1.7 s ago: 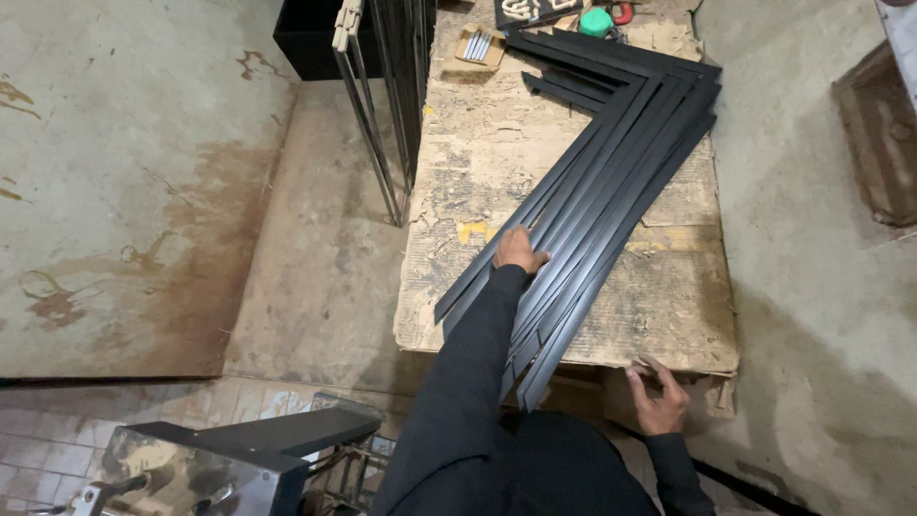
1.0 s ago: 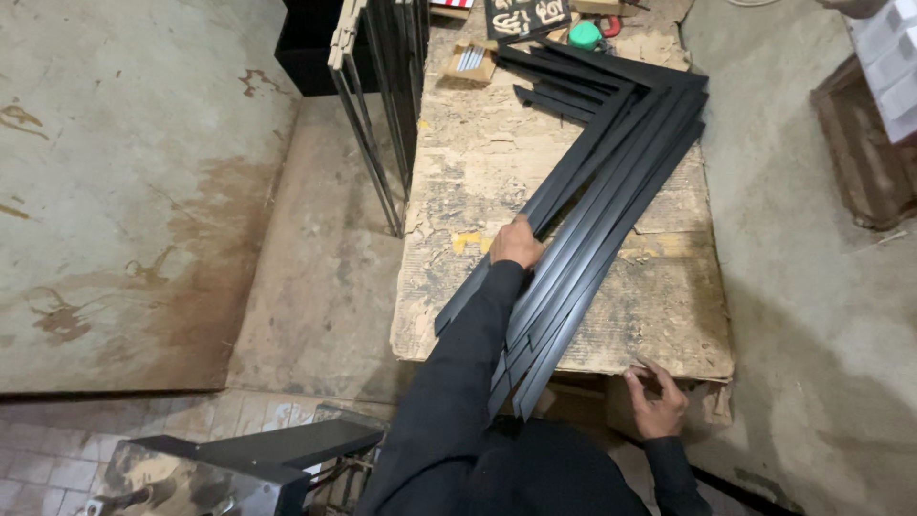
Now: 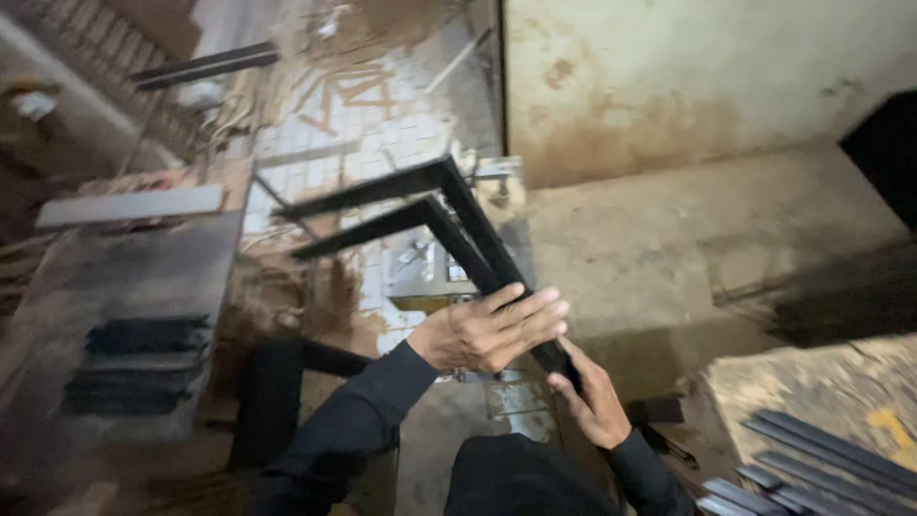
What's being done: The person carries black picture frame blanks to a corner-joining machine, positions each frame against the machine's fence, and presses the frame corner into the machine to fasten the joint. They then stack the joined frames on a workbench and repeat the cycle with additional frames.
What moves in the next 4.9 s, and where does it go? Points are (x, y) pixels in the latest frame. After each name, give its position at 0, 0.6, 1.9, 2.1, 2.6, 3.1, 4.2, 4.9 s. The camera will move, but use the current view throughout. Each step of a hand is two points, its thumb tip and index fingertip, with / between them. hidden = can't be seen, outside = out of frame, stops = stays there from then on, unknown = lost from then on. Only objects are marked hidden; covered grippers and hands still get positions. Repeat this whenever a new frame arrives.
black picture frame (two L-shaped halves): (466, 229) (318, 386) (372, 307) (386, 300) (386, 300) (385, 325) (313, 234) (392, 304)
left hand: (529, 332)/(562, 314) (191, 450)/(193, 418) (363, 327)/(360, 306) (384, 310)/(384, 288) (388, 309)/(385, 286) (363, 504)/(358, 510) (241, 447)/(209, 434) (399, 311)/(396, 287)
right hand: (553, 371)/(559, 329) (541, 276)/(564, 256) (550, 286)/(561, 284) (547, 287)/(557, 285) (545, 287)/(551, 285) (560, 293)/(557, 288) (394, 325)/(407, 322) (554, 315)/(561, 308)

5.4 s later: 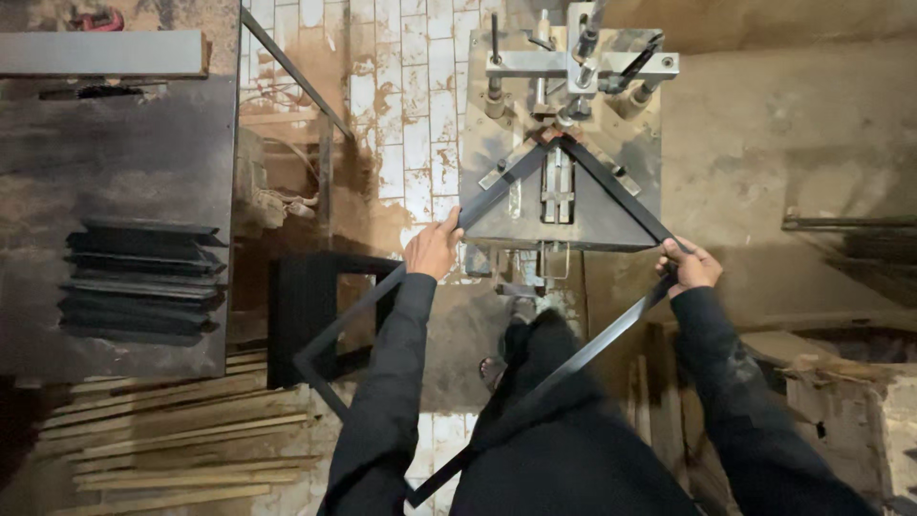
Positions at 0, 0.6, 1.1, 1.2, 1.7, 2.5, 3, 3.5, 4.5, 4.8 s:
black picture frame (two L-shaped halves): (461, 222) (467, 226) (425, 266) (410, 282) (410, 395) (360, 313) hidden hidden hidden hidden
black picture frame (two L-shaped halves): hidden hidden hidden hidden hidden hidden hidden outside outside (754, 161)
left hand: (466, 224)/(463, 193) (470, 233)/(466, 200) (413, 288)/(405, 250) (393, 311)/(369, 271) (375, 417)/(381, 395) (347, 324)/(336, 314) (561, 357)/(558, 343) (910, 481)/outside (771, 465)/(804, 436) (762, 415)/(846, 432)
right hand: (661, 222)/(665, 217) (660, 232)/(666, 228) (643, 255)/(636, 260) (624, 283)/(617, 279) (446, 366)/(437, 344) (657, 396)/(686, 375) (710, 455)/(727, 442) outside outside (741, 361)/(754, 343)

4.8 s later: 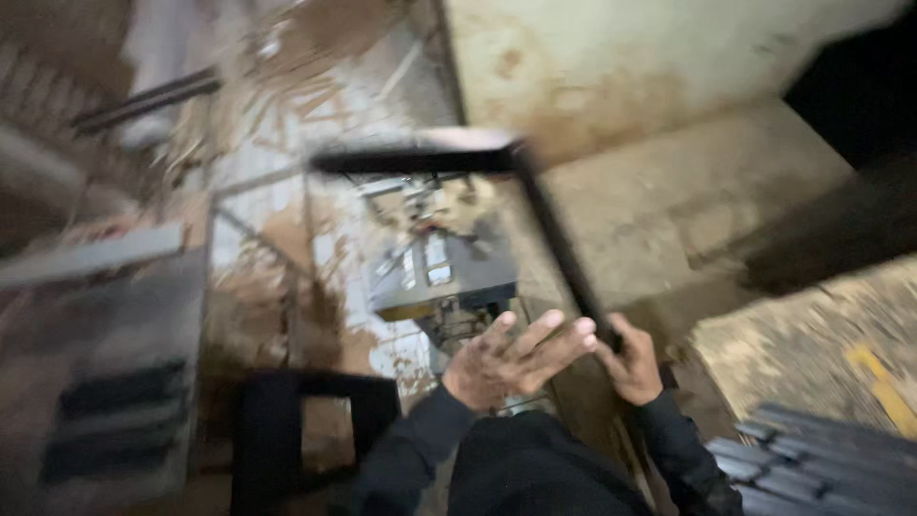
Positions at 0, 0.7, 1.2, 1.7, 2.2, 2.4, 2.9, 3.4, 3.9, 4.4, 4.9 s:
black picture frame (two L-shaped halves): (542, 208) (293, 439) (334, 333) (356, 333) (376, 317) (380, 318) (375, 349) (362, 342) (305, 362) (387, 226) (369, 329)
left hand: (552, 349)/(581, 333) (180, 514)/(175, 485) (286, 402)/(277, 375) (341, 354)/(336, 337) (371, 321)/(366, 300) (375, 324)/(370, 301) (340, 407)/(299, 395) outside outside (295, 372)/(273, 352) (365, 336)/(359, 316)
right hand: (586, 342)/(593, 327) (504, 295)/(513, 265) (528, 316)/(541, 311) (529, 278)/(543, 275) (527, 275)/(534, 272) (530, 277)/(534, 275) (530, 278)/(532, 276) (522, 269)/(536, 261) (333, 358)/(337, 335) (460, 333)/(467, 321) (527, 308)/(532, 299)

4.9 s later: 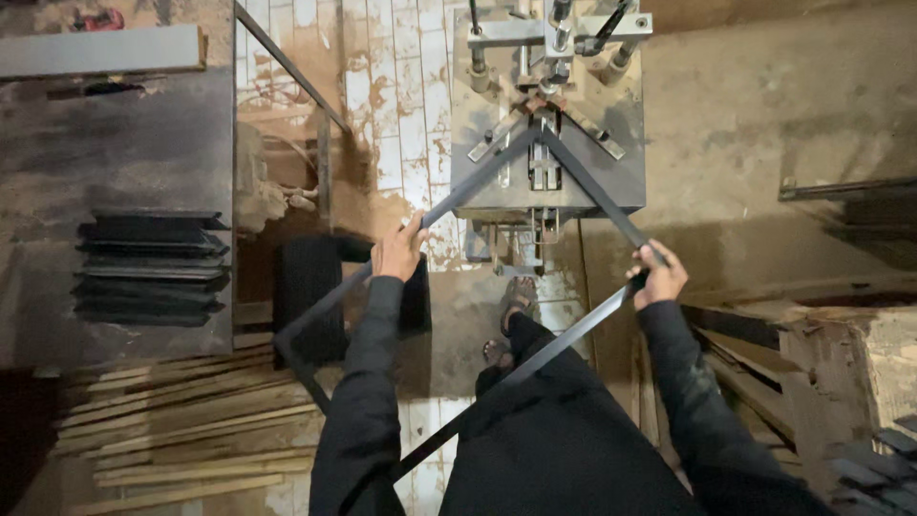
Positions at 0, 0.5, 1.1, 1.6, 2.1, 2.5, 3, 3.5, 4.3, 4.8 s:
black picture frame (two L-shaped halves): (437, 212) (443, 209) (453, 215) (417, 243) (435, 353) (402, 327) (366, 290) hidden hidden hidden
left hand: (432, 220)/(427, 194) (446, 212)/(442, 186) (455, 217)/(450, 191) (411, 261)/(404, 229) (389, 372)/(396, 349) (387, 346)/(379, 335) (355, 303)/(344, 293) (642, 349)/(645, 327) outside outside
right hand: (641, 227)/(648, 216) (653, 194)/(656, 188) (652, 202)/(656, 197) (635, 217)/(632, 227) (470, 338)/(461, 321) (543, 334)/(540, 286) (638, 396)/(666, 364) (703, 443)/(716, 423) outside outside

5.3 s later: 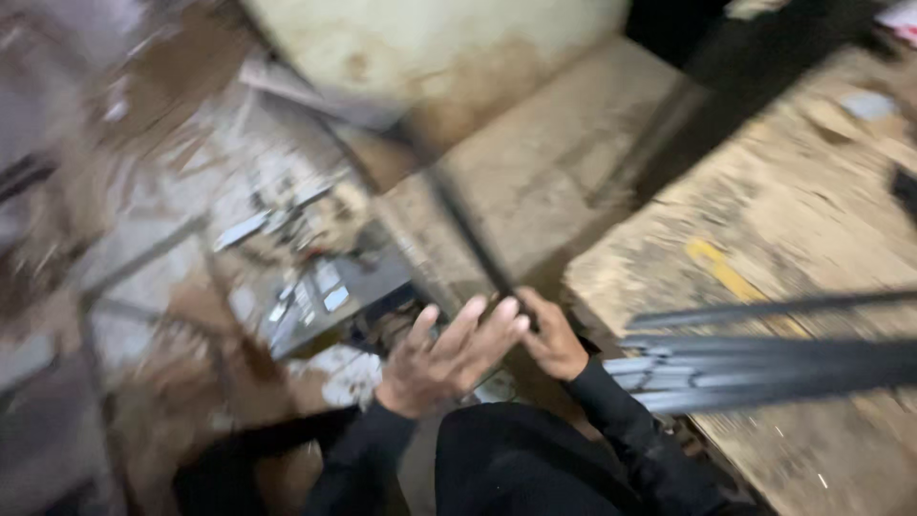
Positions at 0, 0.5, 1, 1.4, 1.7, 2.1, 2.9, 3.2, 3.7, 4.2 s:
black picture frame (two L-shaped halves): (447, 201) (205, 427) outside (176, 434) (245, 400) (263, 392) (287, 364) (292, 367) (296, 389) (294, 394)
left hand: (485, 342)/(502, 317) (294, 437)/(297, 414) outside outside (215, 485)/(191, 462) (252, 433)/(240, 415) (286, 370)/(275, 352) (294, 379)/(281, 361) outside outside
right hand: (513, 321)/(511, 294) (376, 423)/(359, 393) (364, 298)/(354, 279) (384, 279)/(386, 263) (425, 311)/(433, 299) (421, 283)/(429, 274) (426, 277)/(429, 273) (424, 282)/(428, 276) (427, 273)/(429, 274) (314, 367)/(306, 338)

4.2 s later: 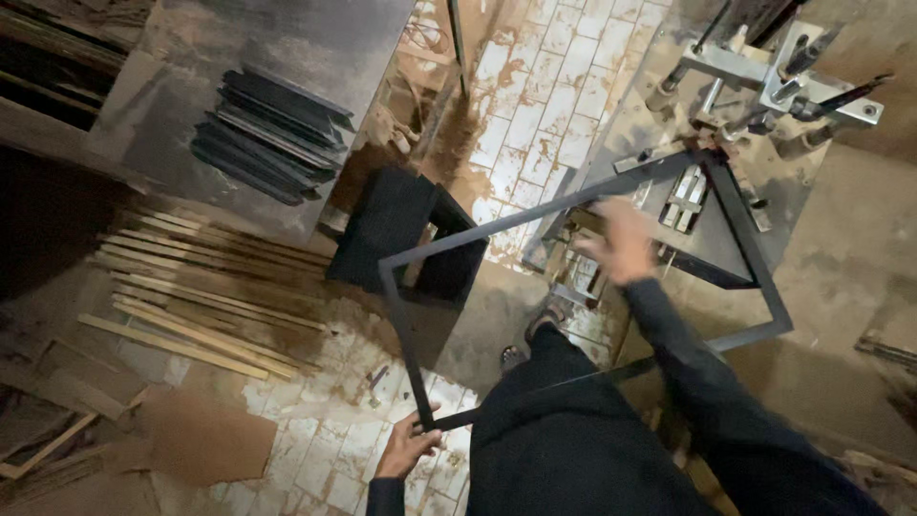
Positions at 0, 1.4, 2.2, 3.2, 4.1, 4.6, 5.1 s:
black picture frame (two L-shaped halves): (530, 215) (545, 210) (568, 211) (531, 296) (451, 253) hidden hidden
left hand: (444, 431)/(443, 402) (547, 218)/(552, 190) (566, 218)/(573, 192) (427, 306)/(416, 271) (438, 269)/(429, 258) (430, 260)/(419, 243) outside
right hand: (600, 237)/(616, 201) (770, 298)/(774, 293) (768, 290)/(769, 289) (596, 328)/(601, 318) (700, 432)/(737, 420) (706, 465)/(745, 455) outside

